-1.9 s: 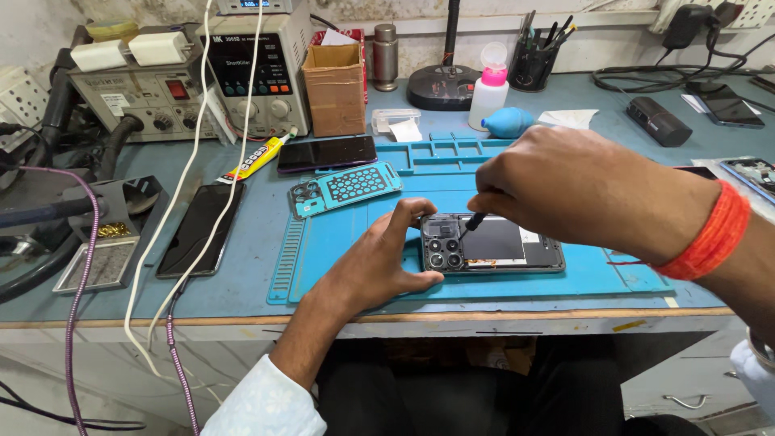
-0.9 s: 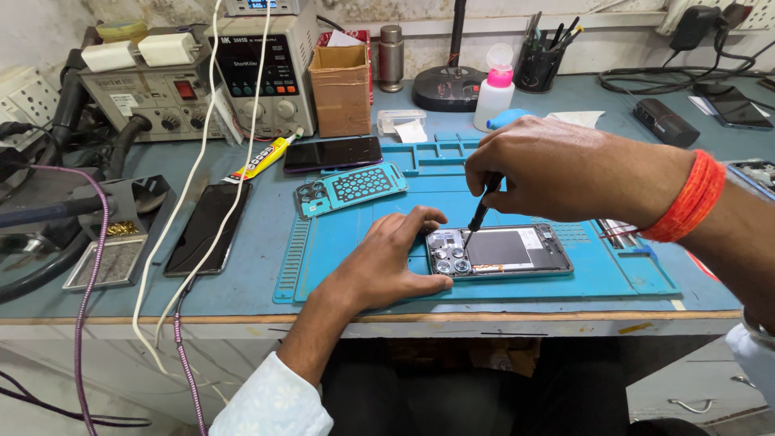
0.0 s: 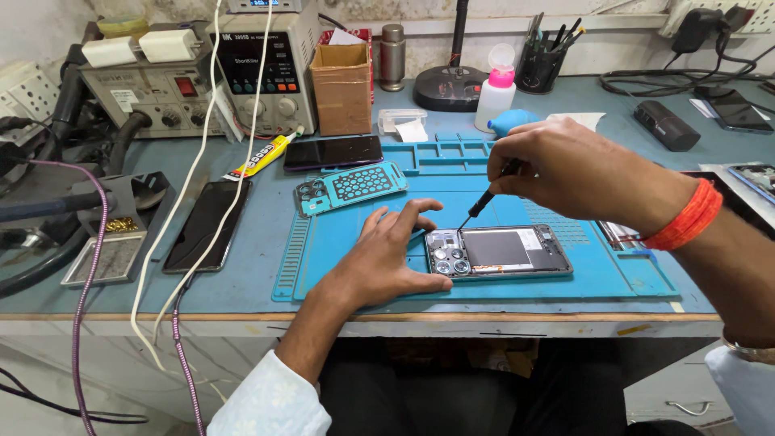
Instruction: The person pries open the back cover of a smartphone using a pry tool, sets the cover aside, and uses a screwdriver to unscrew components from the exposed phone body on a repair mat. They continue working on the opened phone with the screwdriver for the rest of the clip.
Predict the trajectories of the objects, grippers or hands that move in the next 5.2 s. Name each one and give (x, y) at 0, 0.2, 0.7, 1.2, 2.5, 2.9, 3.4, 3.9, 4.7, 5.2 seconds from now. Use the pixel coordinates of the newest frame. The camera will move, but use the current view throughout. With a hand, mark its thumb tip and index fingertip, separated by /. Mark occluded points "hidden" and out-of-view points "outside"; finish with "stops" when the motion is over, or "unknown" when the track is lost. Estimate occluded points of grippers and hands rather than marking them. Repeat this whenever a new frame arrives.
black precision screwdriver: (493, 190) (491, 191) (484, 183) (463, 189) (518, 198) (561, 204) (576, 203) (592, 214) (507, 195) (501, 190)
left hand: (447, 291)/(438, 209) (447, 291)/(436, 209) (450, 280)/(433, 205) (422, 251)/(411, 248) (442, 262)/(428, 218) (442, 291)/(431, 219) (442, 287)/(436, 220) (443, 287)/(437, 216) (445, 286)/(438, 210) (442, 285)/(435, 208)
right hand: (493, 189)/(493, 177) (490, 190)/(493, 180) (487, 184)/(483, 173) (464, 189)/(463, 183) (529, 195)/(527, 188) (583, 207)/(581, 203) (606, 210)/(606, 212) (606, 211)/(611, 205) (503, 200)/(524, 138) (493, 199)/(508, 131)

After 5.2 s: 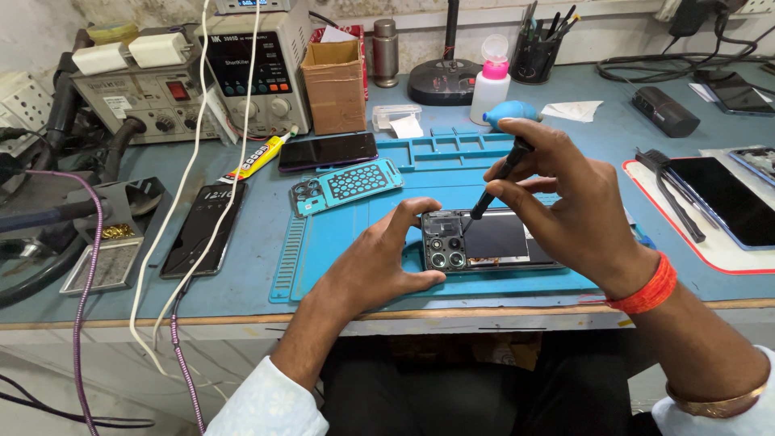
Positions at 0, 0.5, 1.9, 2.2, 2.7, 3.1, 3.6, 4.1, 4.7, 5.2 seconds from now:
black precision screwdriver: (496, 183) (485, 186) (496, 200) (490, 205) (485, 196) (485, 187) (483, 188) (484, 179) (482, 187) (484, 188)
right hand: (489, 192)/(501, 122) (473, 194)/(486, 130) (497, 209)/(488, 145) (491, 215)/(481, 157) (484, 210)/(464, 146) (477, 213)/(462, 152) (472, 200)/(460, 154) (477, 188)/(473, 143) (472, 202)/(457, 156) (476, 201)/(464, 154)

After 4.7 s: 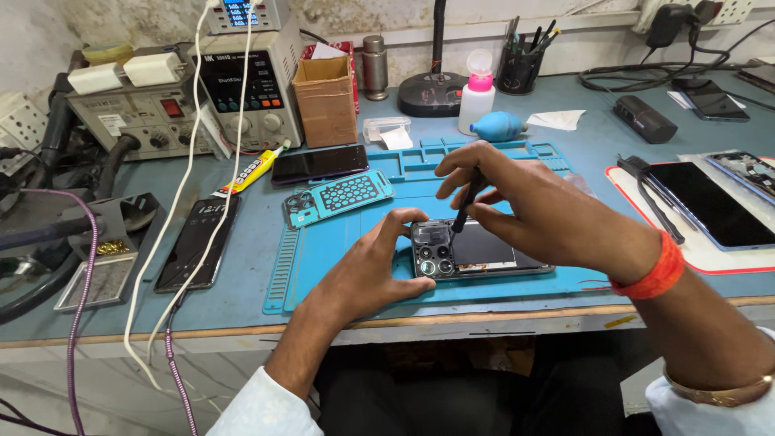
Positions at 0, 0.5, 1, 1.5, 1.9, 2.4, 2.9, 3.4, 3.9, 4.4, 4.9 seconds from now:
black precision screwdriver: (469, 197) (472, 198) (496, 181) (580, 202) (585, 211) (582, 211) (574, 211) (570, 210) stops
right hand: (460, 212)/(444, 168) (464, 211)/(451, 166) (495, 186)/(494, 138) (569, 204)/(575, 146) (577, 213)/(581, 155) (568, 216)/(574, 158) (551, 218)/(559, 160) (556, 220)/(555, 156) (556, 224)/(550, 160) (556, 221)/(541, 160) (553, 215)/(552, 158)

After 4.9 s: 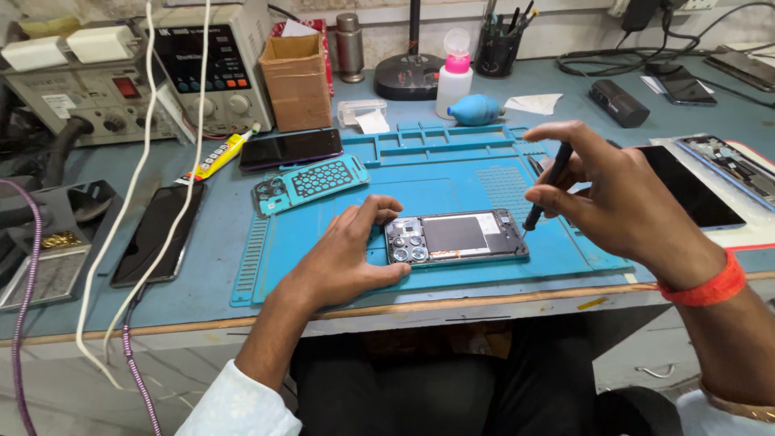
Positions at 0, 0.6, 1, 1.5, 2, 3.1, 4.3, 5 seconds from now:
black precision screwdriver: (547, 188) (543, 197) (545, 195) (546, 195) (535, 195) (552, 200) (551, 197) (559, 200)
left hand: (406, 273)/(395, 211) (405, 269)/(394, 210) (405, 268)/(396, 210) (445, 243)/(432, 173) (535, 219)/(515, 156) (509, 254)/(518, 245) (506, 253)/(518, 245) (418, 240)/(418, 233)
right hand: (528, 198)/(528, 140) (523, 195)/(554, 189) (531, 192)/(554, 194) (531, 189)/(569, 196) (529, 208)/(526, 205) (540, 210)/(549, 207) (563, 203)/(554, 206) (560, 207)/(549, 200)

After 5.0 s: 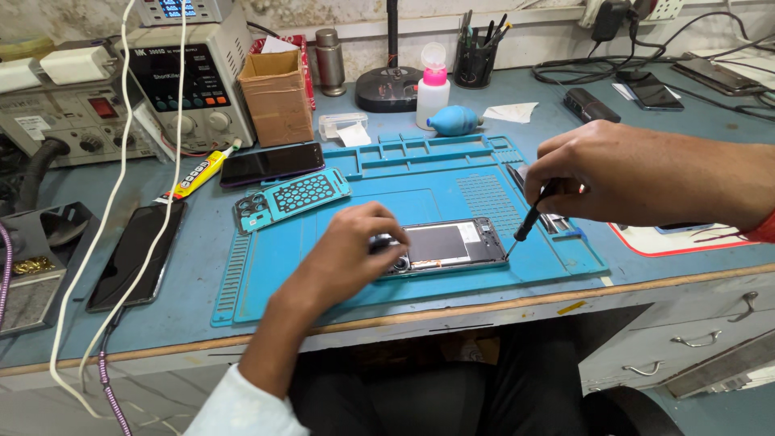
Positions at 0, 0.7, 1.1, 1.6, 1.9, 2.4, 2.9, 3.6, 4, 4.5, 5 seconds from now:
black precision screwdriver: (538, 207) (536, 208) (538, 208) (525, 201) (520, 199) (527, 204) (529, 204) (531, 204) (529, 205) (528, 196) (519, 190)
left hand: (403, 251)/(402, 244) (337, 261)/(342, 254) (344, 257)/(346, 252) (448, 241)/(452, 213) (501, 233)/(508, 184) (475, 275)/(477, 226) (473, 274)/(478, 230) (490, 272)/(495, 241) (490, 272)/(495, 243) (501, 267)/(498, 245) (402, 239)/(396, 230)
right hand: (539, 214)/(529, 208) (525, 210)/(544, 205) (522, 211)/(551, 214) (514, 221)/(508, 207) (502, 217)/(500, 201) (521, 216)/(528, 206) (519, 213)/(527, 215) (530, 218)/(514, 206) (529, 209)/(529, 207) (532, 204)/(531, 199) (512, 195)/(514, 184)

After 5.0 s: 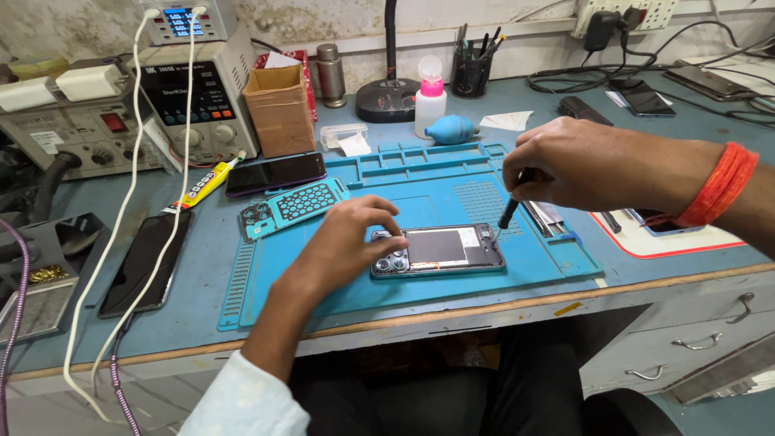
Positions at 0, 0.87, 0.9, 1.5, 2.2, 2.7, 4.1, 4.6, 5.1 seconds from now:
left hand: (403, 246)/(397, 238) (359, 257)/(356, 251) (362, 257)/(359, 249) (442, 263)/(438, 237) (455, 285)/(454, 234) (477, 274)/(471, 230) (371, 243)/(368, 237) (349, 256)/(346, 249) (348, 258)/(347, 250)
right hand: (509, 203)/(511, 192) (501, 200)/(531, 201) (502, 200)/(529, 201) (506, 205)/(513, 194) (513, 204)/(514, 195) (498, 204)/(496, 202) (502, 198)/(501, 189) (498, 196)/(498, 188) (505, 195)/(516, 187)

